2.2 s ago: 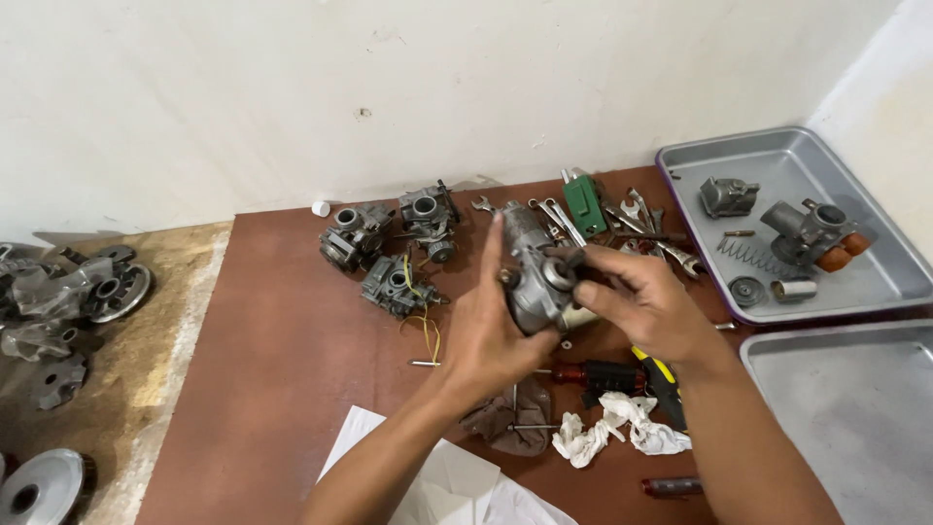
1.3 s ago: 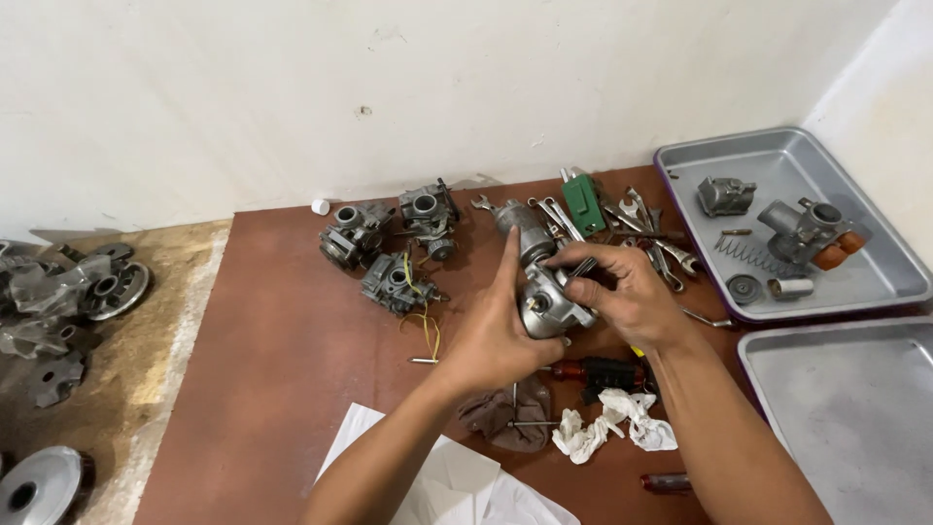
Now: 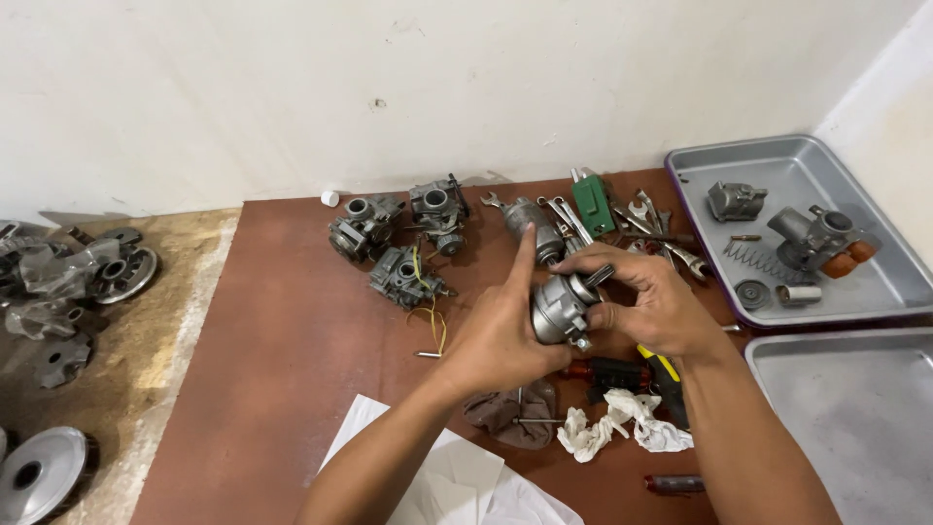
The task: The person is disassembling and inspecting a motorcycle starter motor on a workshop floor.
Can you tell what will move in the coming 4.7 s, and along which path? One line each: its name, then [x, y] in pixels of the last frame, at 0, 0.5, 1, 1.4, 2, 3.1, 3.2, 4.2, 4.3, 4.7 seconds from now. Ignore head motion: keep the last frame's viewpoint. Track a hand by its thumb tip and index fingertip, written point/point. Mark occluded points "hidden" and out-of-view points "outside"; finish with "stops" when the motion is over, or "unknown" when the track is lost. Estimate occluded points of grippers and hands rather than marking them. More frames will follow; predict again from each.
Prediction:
left hand: [562, 352]/[519, 221] [563, 354]/[521, 224] [567, 342]/[518, 226] [562, 336]/[522, 220] [532, 297]/[507, 233] [558, 336]/[517, 229] [552, 333]/[516, 227] [560, 337]/[526, 231] [544, 329]/[516, 225] [545, 308]/[526, 237]
right hand: [591, 324]/[566, 275] [589, 326]/[563, 275] [569, 324]/[560, 275] [574, 315]/[558, 270] [567, 267]/[561, 258] [569, 290]/[553, 286] [574, 288]/[557, 283] [580, 308]/[567, 284] [582, 301]/[579, 258] [571, 285]/[566, 278]

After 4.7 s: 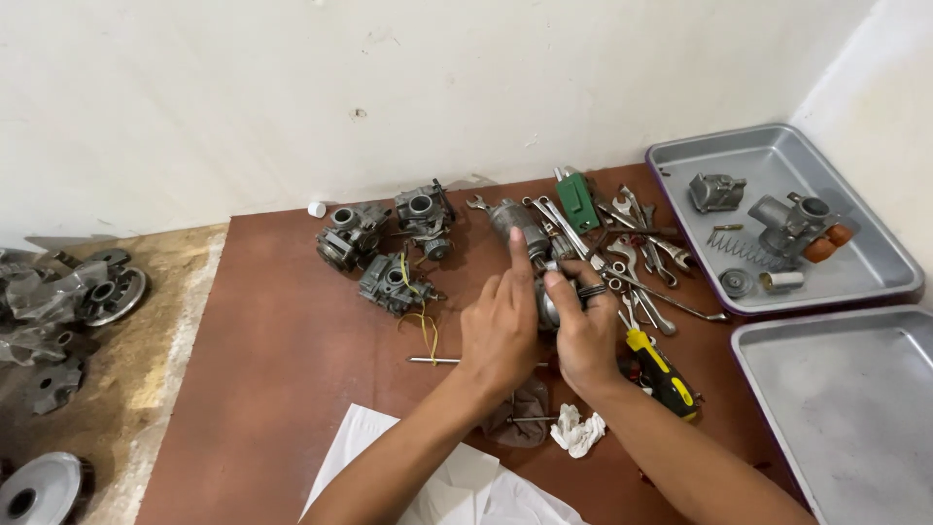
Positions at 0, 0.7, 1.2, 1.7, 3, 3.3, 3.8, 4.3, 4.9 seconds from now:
silver cylindrical starter motor with splined shaft: [553, 302] [551, 315] [551, 313] [540, 296] [520, 281] [526, 279] [521, 286] [515, 288] [511, 289]
left hand: [529, 304]/[506, 235] [550, 344]/[509, 241] [561, 353]/[514, 239] [511, 296]/[501, 230] [512, 337]/[483, 199] [547, 333]/[508, 199] [552, 319]/[522, 250] [546, 329]/[511, 260] [536, 346]/[510, 247]
right hand: [553, 279]/[549, 274] [547, 307]/[537, 296] [551, 303]/[540, 279] [549, 264]/[547, 266] [558, 283]/[548, 254] [568, 268]/[547, 252] [557, 294]/[539, 256] [542, 312]/[535, 260] [545, 320]/[530, 272]

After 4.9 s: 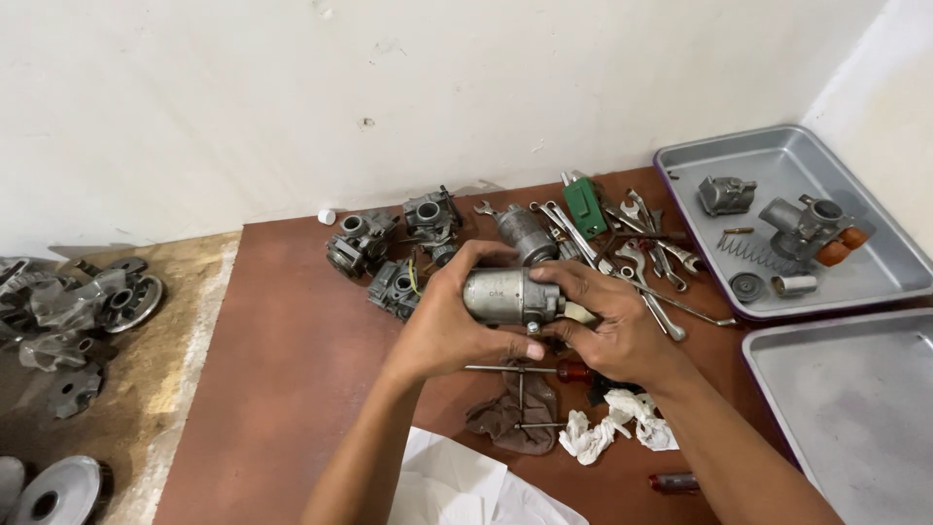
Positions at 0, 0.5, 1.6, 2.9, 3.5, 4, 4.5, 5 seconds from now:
left hand: [539, 353]/[512, 254] [524, 305]/[506, 239] [541, 323]/[516, 260] [554, 328]/[523, 261] [552, 331]/[525, 265] [547, 325]/[520, 264] stops
right hand: [548, 327]/[532, 279] [539, 330]/[529, 273] [567, 333]/[543, 242] [574, 306]/[553, 261] [557, 323]/[547, 261] [556, 323]/[544, 266] [571, 310]/[539, 277] [540, 321]/[536, 269]

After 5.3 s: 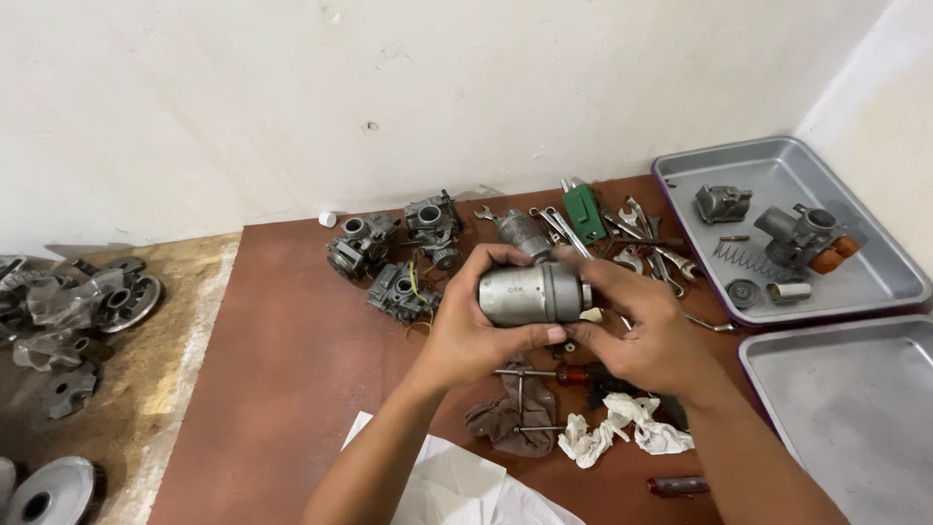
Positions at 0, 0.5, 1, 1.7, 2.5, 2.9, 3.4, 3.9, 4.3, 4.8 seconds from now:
silver cylindrical starter motor with splined shaft: [531, 295] [556, 301] [557, 303] [544, 293] [534, 293] [531, 297] [527, 297] [530, 295] [530, 289] [529, 285]
left hand: [560, 338]/[526, 264] [549, 313]/[551, 295] [551, 313]/[562, 298] [547, 321]/[526, 262] [560, 333]/[524, 267] [558, 335]/[528, 271] [545, 340]/[528, 275] [552, 335]/[531, 264] [555, 323]/[528, 269] [560, 320]/[513, 258]
right hand: [572, 329]/[568, 263] [613, 255]/[576, 285] [600, 272]/[570, 285] [584, 298]/[561, 249] [564, 325]/[551, 254] [563, 334]/[547, 274] [580, 324]/[543, 294] [579, 327]/[545, 297] [580, 329]/[567, 242] [574, 289]/[554, 287]

